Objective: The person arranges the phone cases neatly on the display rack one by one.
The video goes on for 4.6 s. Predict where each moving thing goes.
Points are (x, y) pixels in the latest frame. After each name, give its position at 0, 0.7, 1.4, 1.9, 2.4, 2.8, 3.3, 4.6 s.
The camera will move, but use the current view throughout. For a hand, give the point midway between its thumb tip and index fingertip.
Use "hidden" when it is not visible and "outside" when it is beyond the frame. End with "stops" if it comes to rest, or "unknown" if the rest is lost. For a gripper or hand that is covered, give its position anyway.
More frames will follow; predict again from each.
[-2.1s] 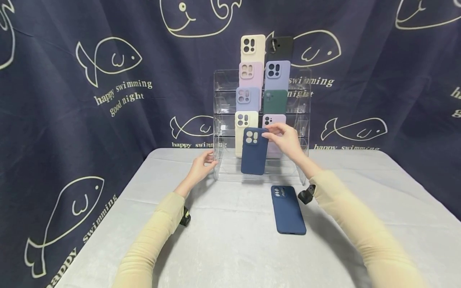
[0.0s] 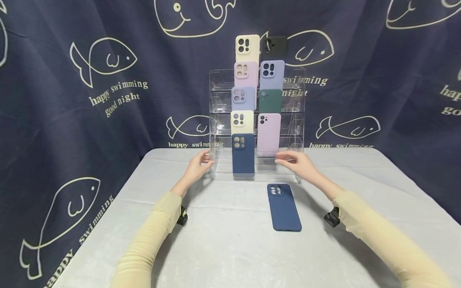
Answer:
navy blue phone case: (284, 207) (284, 207) (284, 207) (284, 207) (285, 212) (284, 202) (285, 168) (272, 155)
right hand: (281, 158) (289, 173) (288, 187) (289, 190) (293, 195) (293, 178) (300, 145) (286, 134)

